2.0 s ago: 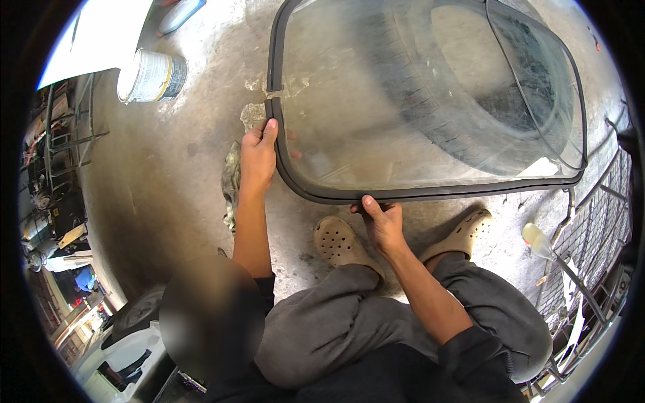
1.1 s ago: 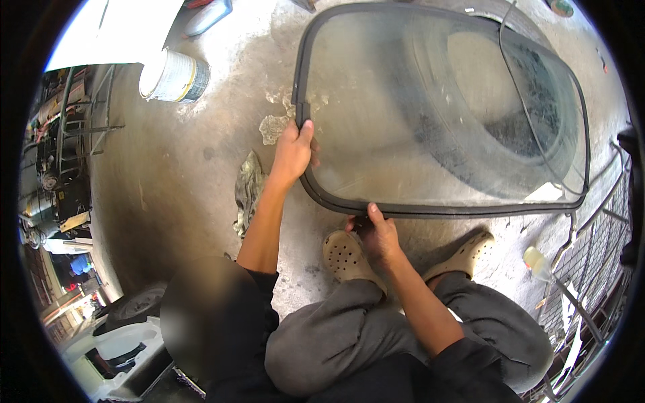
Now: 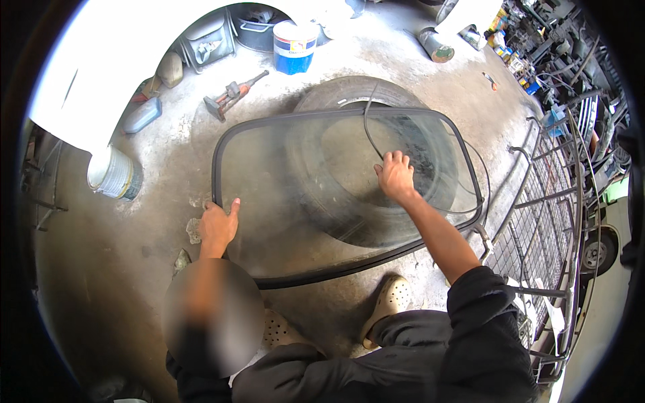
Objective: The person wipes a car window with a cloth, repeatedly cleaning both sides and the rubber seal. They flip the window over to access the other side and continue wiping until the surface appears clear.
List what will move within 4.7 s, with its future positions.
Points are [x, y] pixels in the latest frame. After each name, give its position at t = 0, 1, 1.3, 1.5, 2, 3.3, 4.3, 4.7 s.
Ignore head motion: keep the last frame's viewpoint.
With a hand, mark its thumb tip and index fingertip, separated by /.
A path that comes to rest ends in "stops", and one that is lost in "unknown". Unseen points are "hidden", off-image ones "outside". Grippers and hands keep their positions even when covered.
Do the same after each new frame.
long thin black rubber strip: [443, 181] [441, 194] [509, 157] [404, 120] [260, 252] [281, 148] [306, 109] [307, 111]
left hand: [237, 200]/[209, 204] [43, 243]/[38, 238] [67, 289]/[63, 290] [66, 292]/[67, 290] [95, 291]/[96, 285] [228, 211]/[230, 203] [216, 174]/[212, 175] [218, 179]/[213, 176]
right hand: [380, 164]/[389, 159] [454, 193]/[451, 188] [521, 128]/[523, 128] [560, 49]/[565, 58] [533, 116]/[531, 93] [279, 154]/[274, 136] [241, 131]/[238, 128] [241, 130]/[236, 128]

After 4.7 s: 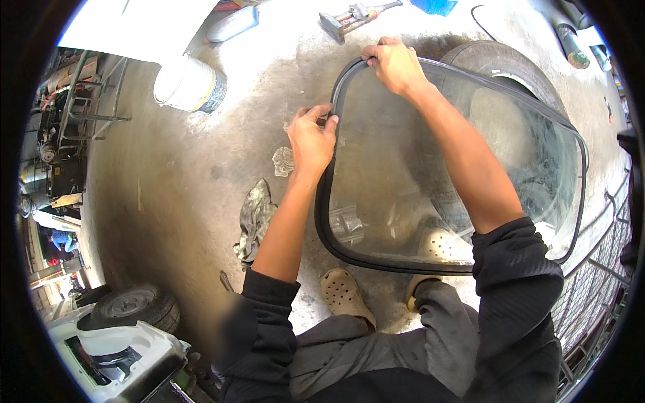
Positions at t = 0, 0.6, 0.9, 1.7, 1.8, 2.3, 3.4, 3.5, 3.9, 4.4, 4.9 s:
long thin black rubber strip: [484, 79] [482, 81] [487, 81] [492, 84] [491, 82] [500, 91] [512, 130] [513, 131] [512, 131] [456, 214] [443, 277]
left hand: [333, 116]/[328, 110] [335, 117]/[327, 115] [333, 118]/[326, 116] [330, 115]/[323, 110] [333, 117]/[327, 112] [330, 115]/[335, 108] [315, 153]/[325, 150] [319, 144]/[329, 140] [307, 118]/[302, 99] [332, 123]/[331, 115] [320, 207]/[315, 201]
right hand: [374, 62]/[366, 57] [347, 88]/[341, 84] [353, 77]/[348, 67] [385, 57]/[383, 51] [384, 55]/[382, 49] [388, 62]/[388, 52] [394, 108]/[402, 124] [400, 102]/[404, 117] [398, 121]/[395, 131] [332, 173]/[332, 163] [343, 295]/[335, 280]

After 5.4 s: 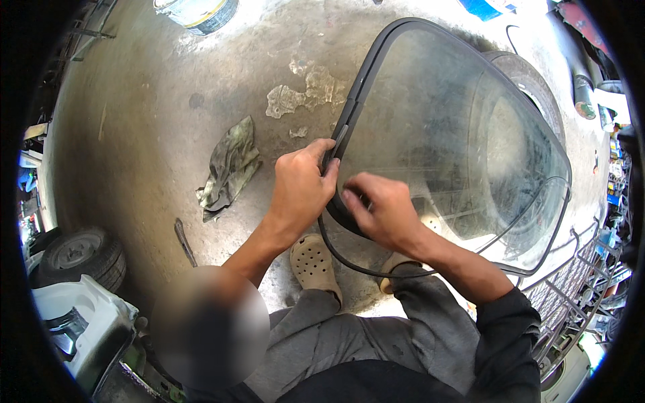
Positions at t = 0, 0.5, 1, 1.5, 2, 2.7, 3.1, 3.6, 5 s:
long thin black rubber strip: [423, 274] [433, 267] [435, 266] [429, 262] [432, 263] [432, 268] [433, 263] [423, 259] [444, 265]
left hand: [335, 160]/[329, 146] [340, 142]/[335, 133] [346, 130]/[338, 123] [333, 137]/[329, 124] [339, 120]/[338, 114] [354, 112]/[354, 112] [353, 110]/[354, 109] [355, 112]/[348, 109] [349, 104]/[348, 110]
right hand: [348, 196]/[353, 189] [382, 108]/[380, 100] [360, 102]/[357, 96] [354, 98]/[349, 99] [359, 104]/[354, 99] [363, 109]/[362, 101] [369, 110]/[369, 101] [337, 163]/[353, 150] [341, 147]/[349, 131]

